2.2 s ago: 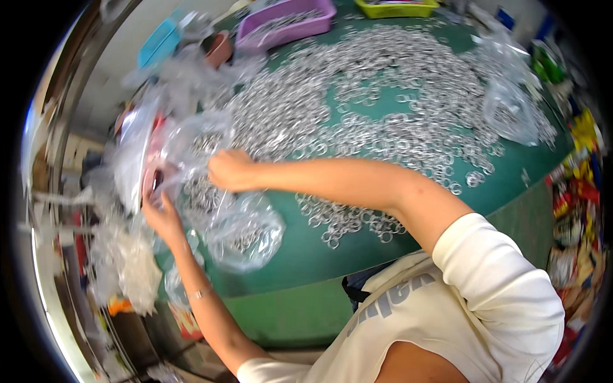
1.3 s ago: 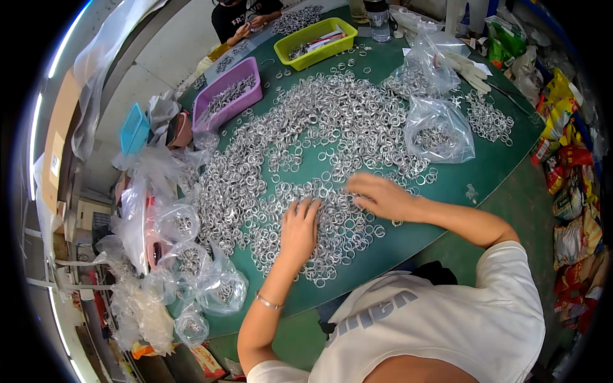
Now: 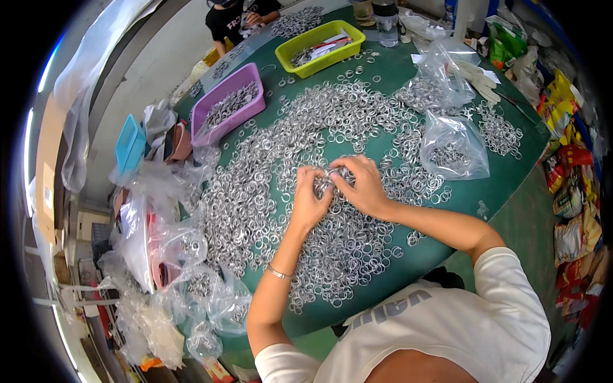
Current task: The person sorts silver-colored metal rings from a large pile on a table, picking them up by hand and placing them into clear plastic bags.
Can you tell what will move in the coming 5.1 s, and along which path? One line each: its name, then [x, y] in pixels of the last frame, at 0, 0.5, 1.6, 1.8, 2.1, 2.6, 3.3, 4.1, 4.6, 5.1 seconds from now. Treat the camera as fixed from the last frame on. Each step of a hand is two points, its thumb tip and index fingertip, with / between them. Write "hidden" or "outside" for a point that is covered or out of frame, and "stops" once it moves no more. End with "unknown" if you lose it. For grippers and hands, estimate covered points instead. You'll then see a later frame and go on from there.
handful of silver metal rings: hidden hidden hidden hidden hidden hidden [385, 153] [376, 158] [370, 162] [375, 173]
handful of silver metal rings: hidden hidden hidden hidden hidden hidden [340, 148] [313, 212] hidden hidden
left hand: [329, 187]/[322, 174] [290, 238]/[295, 226] [283, 257]/[277, 240] [323, 243]/[317, 224] [299, 260]/[295, 245] [341, 259]/[336, 237] [339, 151]/[340, 140] [316, 207]/[309, 205] [332, 188]/[326, 181] [328, 197]/[324, 185]
right hand: [335, 177]/[334, 166] [334, 233]/[326, 218] [378, 200]/[373, 193] [359, 213]/[360, 205] [395, 191]/[395, 186] [381, 168]/[380, 159] [379, 150]/[374, 152] [361, 175]/[361, 166] [363, 148]/[354, 156] [372, 175]/[373, 173]

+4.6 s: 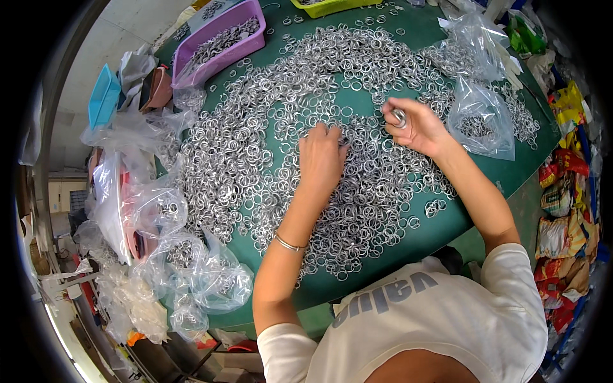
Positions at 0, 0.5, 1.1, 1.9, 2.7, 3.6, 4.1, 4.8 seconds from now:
handful of silver metal rings: [398, 118] [393, 131] [375, 134] [403, 198] [379, 192] [341, 230] [351, 219] [332, 188]
handful of silver metal rings: hidden hidden hidden hidden hidden [327, 260] [306, 263] [280, 266]
left hand: [344, 142]/[338, 133] [338, 152]/[334, 137] [351, 142]/[344, 136] [356, 217]/[345, 205] [309, 215]/[311, 205] [305, 236]/[321, 209] [315, 242]/[321, 226] [286, 248]/[292, 242]
right hand: [393, 100]/[381, 108] [390, 133]/[391, 131] [367, 143]/[368, 133] [388, 215]/[382, 203] [357, 196]/[356, 194] [333, 233]/[325, 218] [335, 221]/[328, 219] [307, 197]/[305, 195]

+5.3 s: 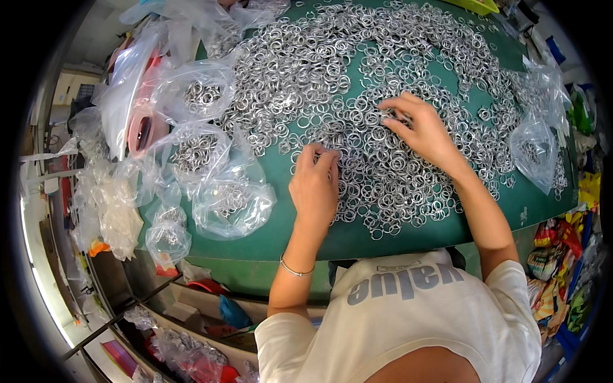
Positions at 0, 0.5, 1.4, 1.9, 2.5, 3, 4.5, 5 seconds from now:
handful of silver metal rings: [400, 116] [397, 133] [391, 94] [411, 97] [381, 111] [359, 122] [375, 112] [401, 132]
handful of silver metal rings: [310, 192] [305, 182] hidden hidden [302, 159] [294, 168] [308, 160] [298, 169]
left hand: [331, 161]/[333, 153] [322, 167]/[323, 163] [355, 120]/[352, 108] [320, 117]/[319, 109] [310, 150]/[310, 143] [303, 159]/[304, 150] [324, 156]/[313, 136] [336, 172]/[337, 157]
right hand: [388, 117]/[379, 111] [399, 117]/[379, 118] [376, 105]/[373, 98] [413, 81]/[390, 87] [347, 138]/[342, 133] [349, 127]/[344, 122] [355, 115]/[350, 116] [389, 116]/[375, 117]

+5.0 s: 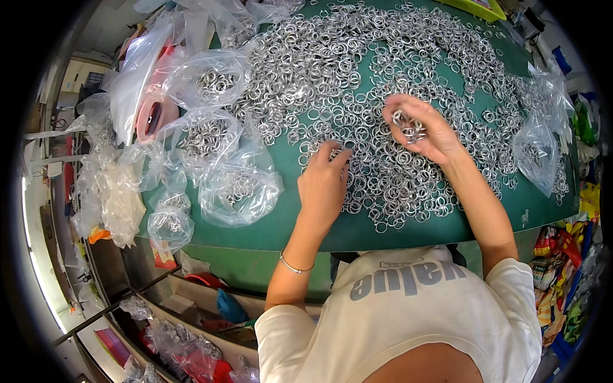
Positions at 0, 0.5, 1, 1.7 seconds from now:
handful of silver metal rings: [409, 126] [400, 119] [392, 113] [392, 144]
handful of silver metal rings: [307, 158] [296, 166] [311, 175] [345, 197]
left hand: [343, 165]/[345, 150] [308, 154]/[306, 147] [327, 167]/[323, 155] [324, 164]/[361, 163]
right hand: [398, 111]/[384, 111] [359, 141]/[363, 136] [380, 115]/[380, 113] [374, 150]/[373, 151]

